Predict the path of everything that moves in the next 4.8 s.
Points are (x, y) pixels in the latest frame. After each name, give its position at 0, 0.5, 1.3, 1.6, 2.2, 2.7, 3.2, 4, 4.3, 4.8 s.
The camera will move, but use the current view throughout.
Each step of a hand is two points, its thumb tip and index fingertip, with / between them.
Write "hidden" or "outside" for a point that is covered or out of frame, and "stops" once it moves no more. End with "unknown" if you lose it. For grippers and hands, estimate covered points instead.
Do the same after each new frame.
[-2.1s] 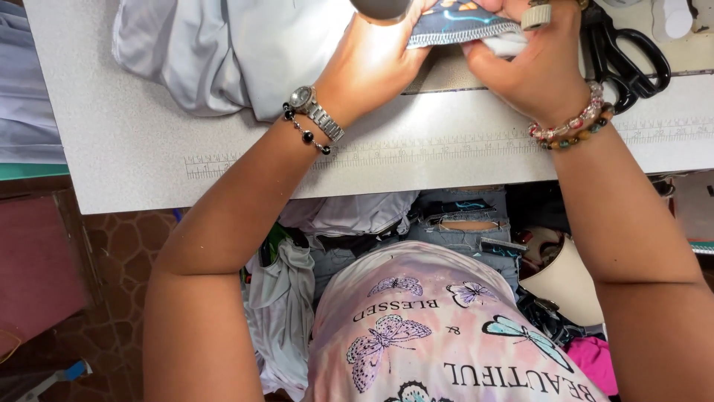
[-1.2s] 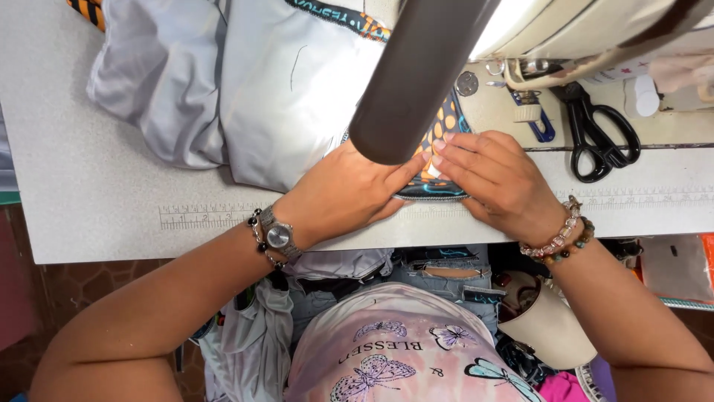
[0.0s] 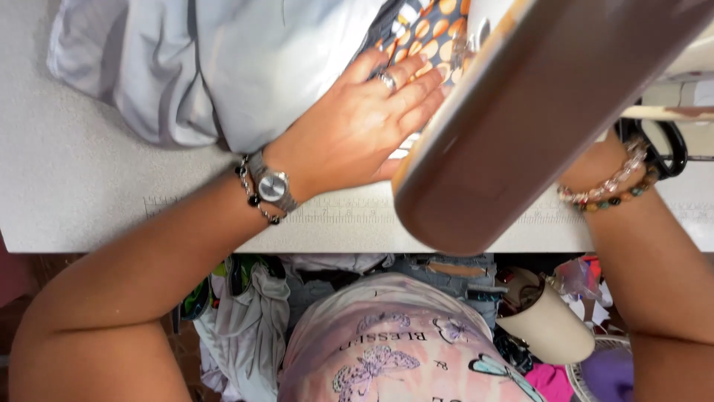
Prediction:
light gray jersey with dark orange-dotted trim: (273, 61) (321, 85) (280, 135) (256, 114) (278, 135) (268, 139) (290, 188) (280, 174) (282, 169) (292, 181)
right hand: (670, 56)/(660, 33) (403, 185)/(409, 109) (472, 176)/(471, 168) (504, 143)/(510, 125) (449, 180)/(457, 169) (482, 140)/(491, 97) (443, 225)/(435, 191) (527, 104)/(515, 67) (542, 85)/(546, 77) (453, 197)/(464, 186)

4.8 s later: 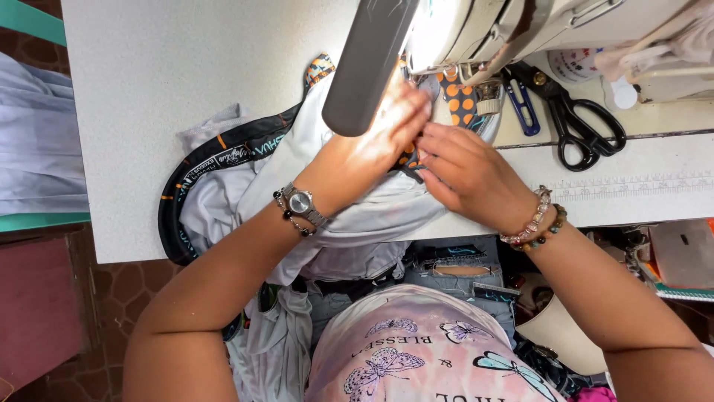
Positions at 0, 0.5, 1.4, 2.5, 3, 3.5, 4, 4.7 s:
light gray jersey with dark orange-dotted trim: (296, 168) (294, 167) (307, 173) (299, 170) (367, 234) (405, 216) (377, 214) (373, 221)
left hand: (407, 126)/(419, 106) (392, 158)/(415, 123) (411, 137)/(419, 97) (400, 206)/(427, 170) (420, 176)/(412, 134) (395, 198)/(398, 191) (404, 142)/(426, 120) (418, 110)/(426, 104)
right hand: (419, 170)/(425, 161) (424, 174)/(437, 169) (444, 134)/(438, 134) (436, 213)/(423, 206) (426, 172)/(414, 160) (451, 150)/(445, 144) (437, 132)/(433, 124) (462, 113)/(447, 97)

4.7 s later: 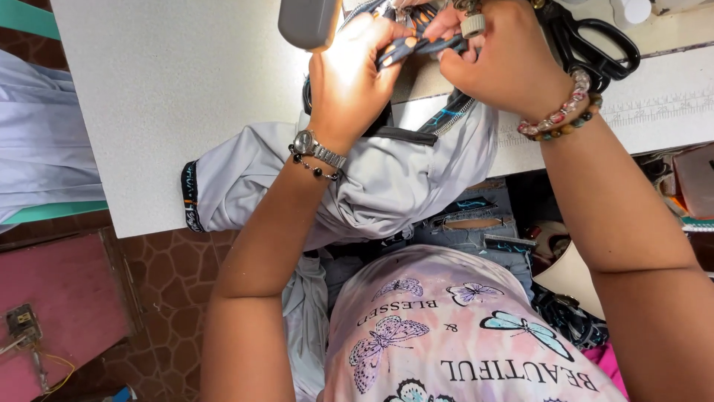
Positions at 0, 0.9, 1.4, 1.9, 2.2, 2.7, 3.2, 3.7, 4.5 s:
light gray jersey with dark orange-dotted trim: (368, 173) (356, 173) (348, 160) (352, 170) (352, 170) (344, 173) (310, 158) (354, 174) (356, 164)
left hand: (400, 48)/(407, 41) (401, 154)/(403, 79) (400, 104)/(388, 53) (397, 144)/(367, 124) (389, 141)/(386, 73) (381, 138)/(396, 75) (401, 110)/(386, 103) (385, 66)/(399, 48) (392, 37)/(397, 42)
right hand: (449, 50)/(432, 35) (450, 106)/(420, 90) (449, 75)/(445, 86) (443, 88)/(429, 93) (426, 89)/(439, 92) (442, 109)/(415, 96) (398, 75)/(393, 73) (423, 64)/(417, 56) (429, 41)/(422, 36)

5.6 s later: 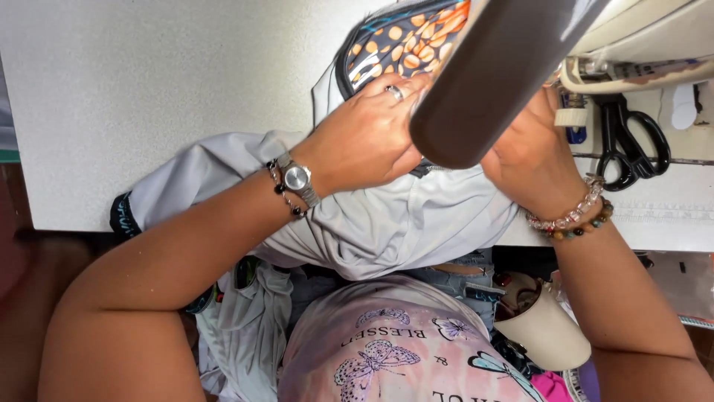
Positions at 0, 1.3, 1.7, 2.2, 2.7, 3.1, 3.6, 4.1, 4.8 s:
light gray jersey with dark orange-dotted trim: (357, 207) (308, 179) (278, 158) (287, 151) (297, 179) (308, 187) (308, 174) (301, 162) (298, 155)
left hand: (424, 138)/(420, 125) (456, 253)/(430, 232) (379, 163)/(358, 147) (397, 140)/(388, 142) (430, 176)/(430, 199) (403, 165)/(423, 169) (432, 186)/(435, 172) (453, 214)/(462, 154) (444, 226)/(450, 155)
right hand: (481, 121)/(477, 122) (556, 150)/(553, 112) (503, 150)/(504, 140) (471, 143)/(466, 132) (469, 155)/(463, 157) (449, 138)/(443, 134) (445, 143)/(446, 146) (462, 173)/(463, 181) (452, 175)/(455, 133)

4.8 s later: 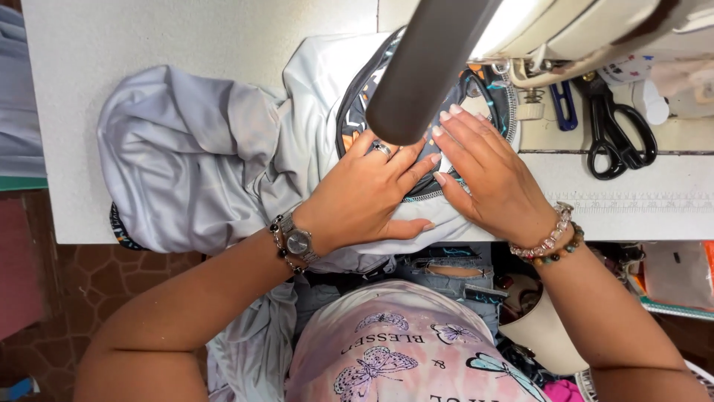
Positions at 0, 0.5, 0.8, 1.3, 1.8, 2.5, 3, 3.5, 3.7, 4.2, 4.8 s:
light gray jersey with dark orange-dotted trim: (296, 162) (286, 143) (281, 145) (288, 173) (270, 169) (280, 179) (281, 173) (292, 171) (290, 170) (290, 159) (286, 158)
left hand: (432, 220)/(433, 156) (431, 192)/(423, 137) (427, 186)/(423, 124) (400, 257)/(377, 256) (349, 164)/(346, 163) (377, 194)/(392, 196) (399, 214)/(412, 216) (443, 220)/(446, 155) (443, 195)/(450, 150) (471, 160)/(481, 135) (428, 212)/(444, 160)
right hand: (435, 172)/(434, 135) (441, 141)/(440, 119) (446, 148)/(444, 131) (436, 159)/(435, 159) (458, 162)/(455, 165) (418, 151)/(415, 151) (404, 163)/(405, 163) (445, 193)/(440, 193) (444, 197)/(442, 192) (444, 205)/(451, 199) (443, 199)/(438, 188)

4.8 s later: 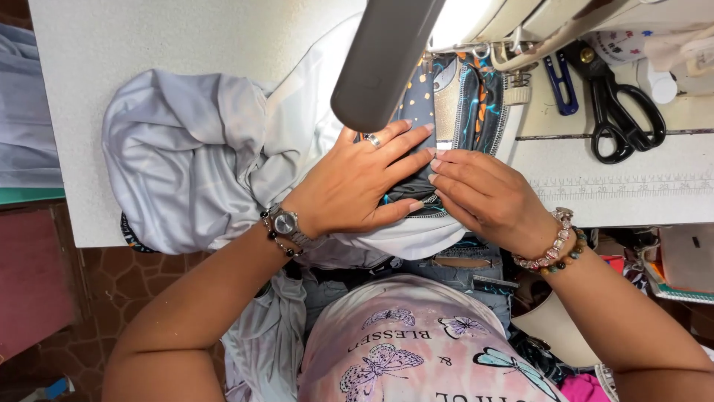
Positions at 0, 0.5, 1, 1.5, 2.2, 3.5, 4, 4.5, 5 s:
light gray jersey with dark orange-dotted trim: (279, 156) (272, 144) (264, 127) (258, 131) (262, 152) (279, 147) (262, 128) (247, 102) (273, 137)
left hand: (421, 204)/(436, 151) (413, 193)/(396, 170) (410, 155)/(393, 131) (398, 172)/(400, 126) (376, 187)/(371, 195) (419, 227)/(424, 157) (414, 196)/(389, 155) (405, 155)/(415, 99) (441, 195)/(428, 192)
right hand: (436, 190)/(431, 180) (456, 182)/(430, 167) (460, 167)/(478, 180) (447, 164)/(428, 142) (393, 150)/(393, 145) (435, 212)/(424, 195) (451, 182)/(449, 175) (438, 151)/(437, 128) (431, 154)/(420, 150)

